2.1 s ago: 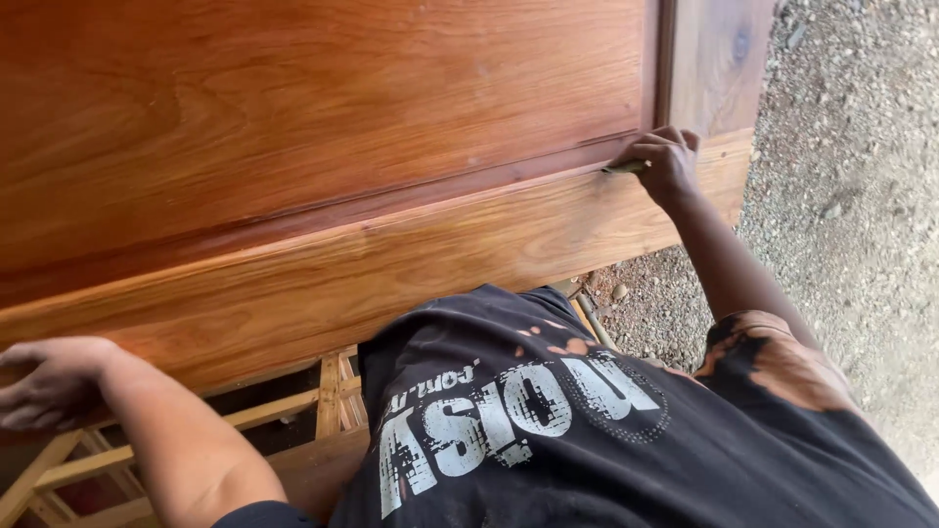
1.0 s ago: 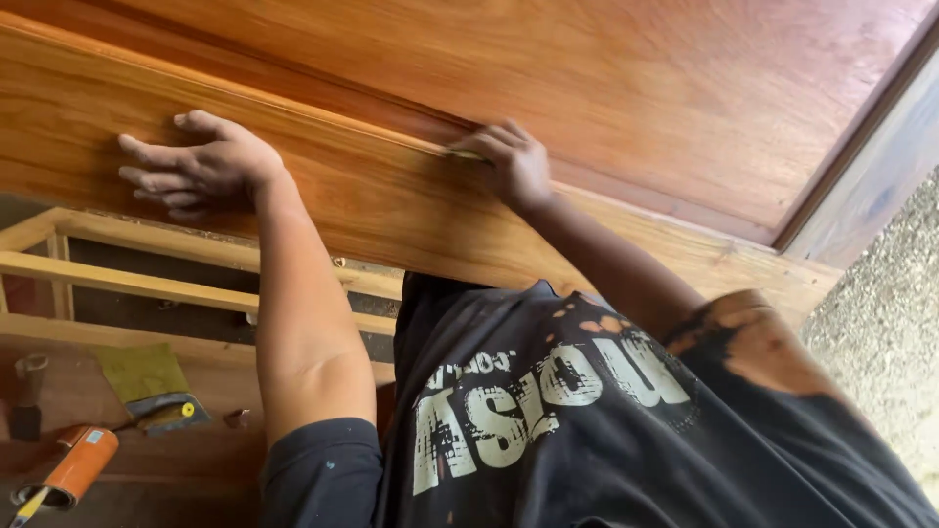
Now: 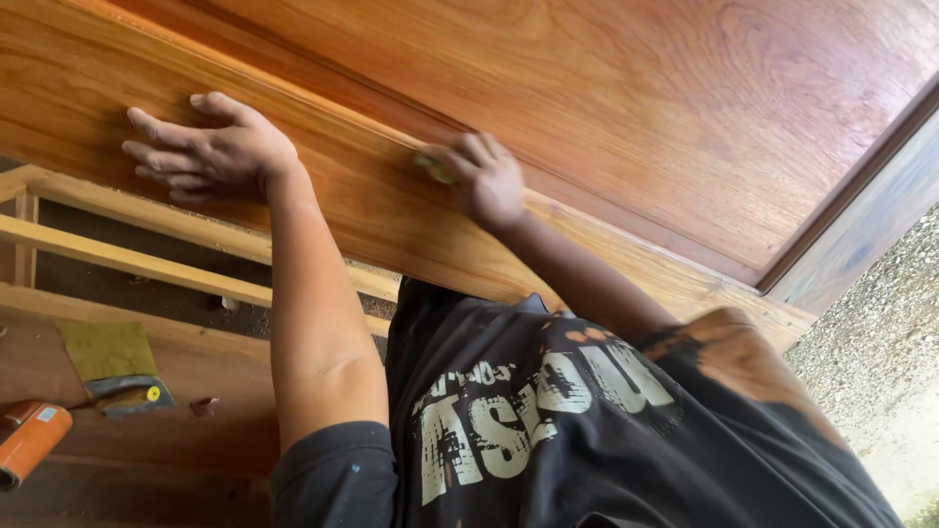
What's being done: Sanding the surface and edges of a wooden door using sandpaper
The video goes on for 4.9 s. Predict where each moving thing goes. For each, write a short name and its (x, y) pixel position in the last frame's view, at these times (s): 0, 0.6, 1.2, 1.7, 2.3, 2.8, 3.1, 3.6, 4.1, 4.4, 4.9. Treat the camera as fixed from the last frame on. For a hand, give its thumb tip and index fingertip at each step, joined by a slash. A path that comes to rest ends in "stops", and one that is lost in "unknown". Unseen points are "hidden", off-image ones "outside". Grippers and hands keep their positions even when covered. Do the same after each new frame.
small folded piece of yellow-green sandpaper: (437, 167) (539, 202) (469, 144) (462, 125) (387, 109) (436, 132) (466, 144) (501, 161) (581, 213) (365, 111) (479, 159)
right hand: (437, 165)/(421, 149) (563, 224)/(537, 189) (466, 138)/(479, 143) (443, 121)/(471, 126) (377, 98)/(409, 112) (428, 116)/(452, 137) (471, 135)/(486, 146) (491, 152)/(512, 162) (570, 197)/(571, 198) (372, 114)/(377, 112) (483, 159)/(475, 158)

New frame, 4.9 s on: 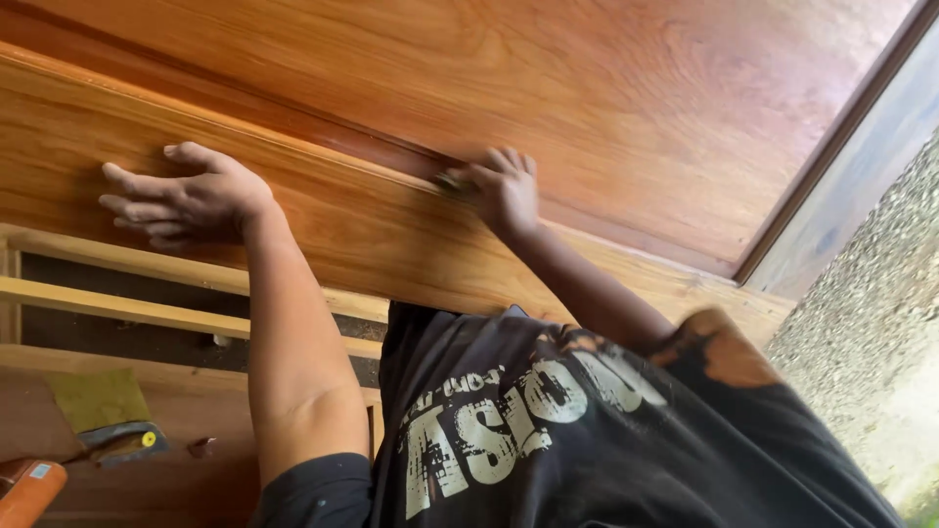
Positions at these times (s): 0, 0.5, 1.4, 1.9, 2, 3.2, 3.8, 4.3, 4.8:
small folded piece of yellow-green sandpaper: (453, 182) (625, 253) (712, 264) (530, 195) (497, 179) (401, 149) (39, 3) (301, 146) (400, 181)
left hand: (172, 159)/(109, 176) (160, 157)/(106, 176) (151, 159)/(101, 177) (160, 163)/(106, 180) (162, 156)/(104, 173) outside outside outside outside
right hand: (457, 181)/(449, 181) (625, 245)/(622, 246) (708, 266)/(699, 260) (525, 185)/(528, 194) (494, 177)/(497, 180) (407, 147)/(396, 143) (77, 14)/(67, 7) (322, 154)/(304, 146) (405, 189)/(391, 176)

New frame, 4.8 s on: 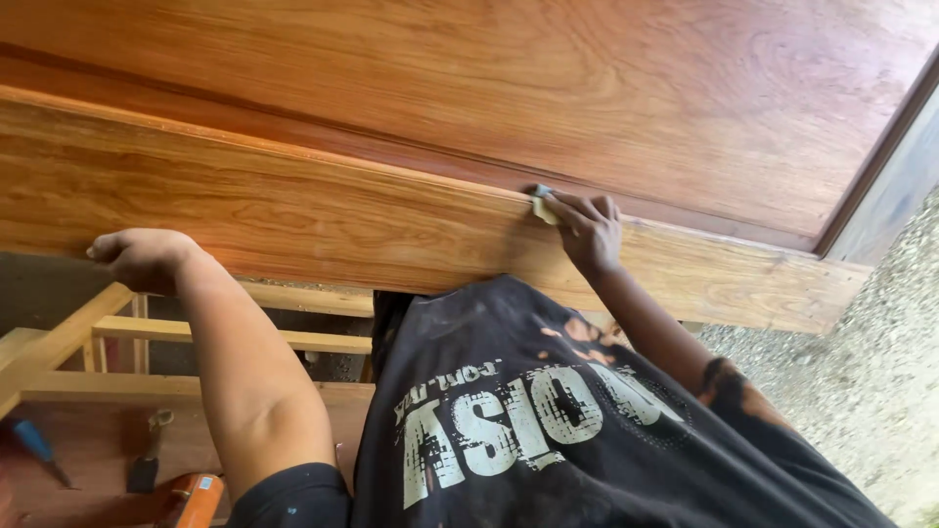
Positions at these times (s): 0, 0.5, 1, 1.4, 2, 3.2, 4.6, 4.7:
small folded piece of yellow-green sandpaper: (544, 205) (461, 196) (405, 195) (493, 193) (580, 209) (390, 166) (292, 138) (313, 151)
left hand: (91, 254)/(113, 245) (91, 254)/(119, 245) (91, 252)/(120, 242) (96, 252)/(120, 238) (96, 255)/(118, 245) (110, 246)/(116, 244) (95, 244)/(104, 243) (96, 246)/(104, 244)
right hand: (548, 211)/(538, 202) (476, 218)/(463, 194) (439, 204)/(417, 191) (500, 203)/(494, 181) (579, 210)/(577, 206) (380, 164)/(377, 159) (297, 154)/(290, 139) (313, 162)/(306, 147)

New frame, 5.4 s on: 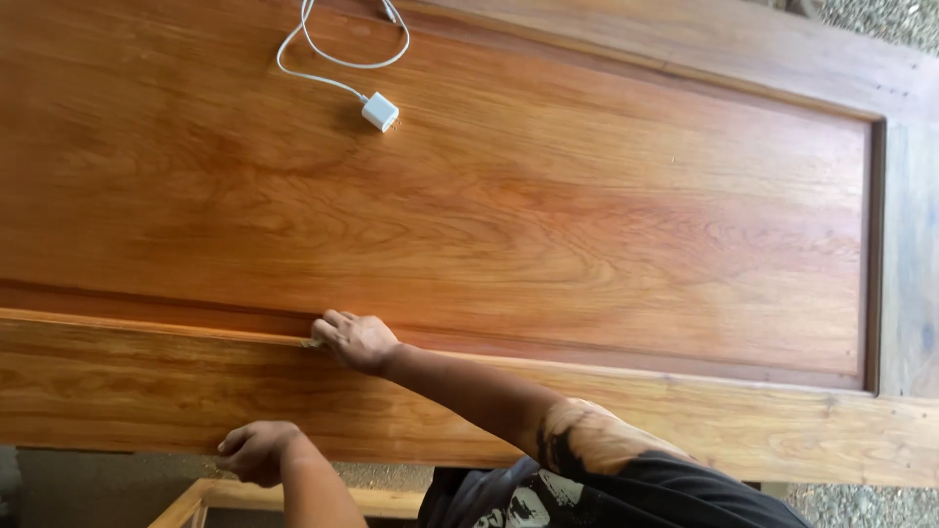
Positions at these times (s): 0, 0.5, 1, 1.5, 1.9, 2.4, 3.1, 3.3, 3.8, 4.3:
small folded piece of yellow-green sandpaper: (312, 342) (407, 340) (487, 364) (453, 351) (454, 351) (477, 358) (474, 346) (453, 350) (477, 378) (449, 357)
right hand: (328, 343)/(325, 337) (412, 345)/(416, 339) (488, 366)/(484, 361) (448, 357)/(445, 349) (448, 357)/(447, 349) (472, 356)/(477, 351) (476, 353)/(477, 342) (449, 356)/(453, 345) (468, 386)/(474, 375) (447, 361)/(444, 354)

